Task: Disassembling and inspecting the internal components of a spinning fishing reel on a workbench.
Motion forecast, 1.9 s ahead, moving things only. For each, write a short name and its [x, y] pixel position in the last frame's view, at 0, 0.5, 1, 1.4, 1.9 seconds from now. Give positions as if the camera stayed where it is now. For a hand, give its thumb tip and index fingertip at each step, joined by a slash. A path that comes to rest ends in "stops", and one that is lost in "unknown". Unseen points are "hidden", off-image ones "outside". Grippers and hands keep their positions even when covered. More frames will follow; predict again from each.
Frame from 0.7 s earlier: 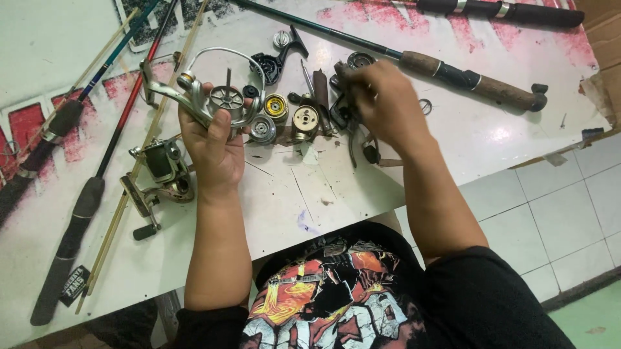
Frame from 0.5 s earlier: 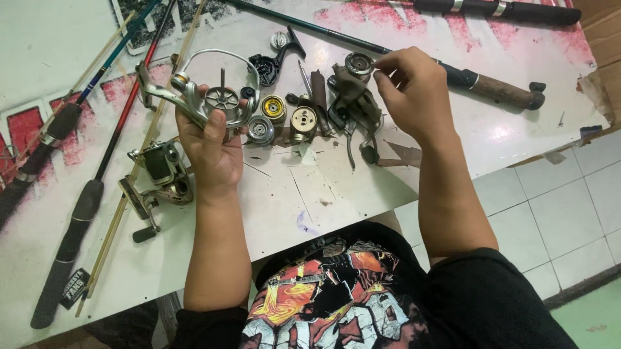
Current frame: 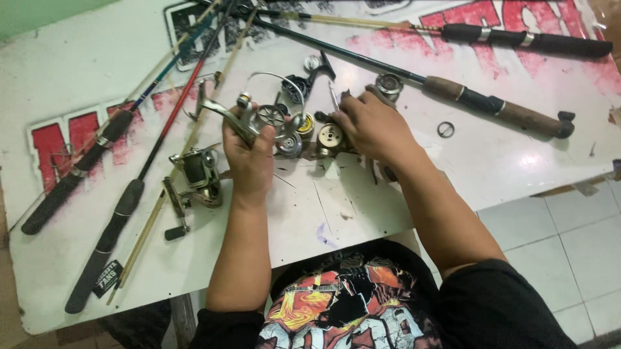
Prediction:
silver spinning reel: [260, 120] [256, 105] [248, 113] [248, 113] [253, 116]
brown-handled tool: [330, 101] [309, 76] [281, 110] [282, 110] [286, 114]
left hand: [271, 127]/[246, 107] [269, 115]/[239, 98] [276, 117]/[248, 102] [274, 118]/[251, 103] [281, 123]/[254, 105]
right hand: [335, 112]/[343, 113] [314, 85]/[312, 53] [278, 102]/[272, 90] [281, 105]/[273, 95] [290, 107]/[281, 101]

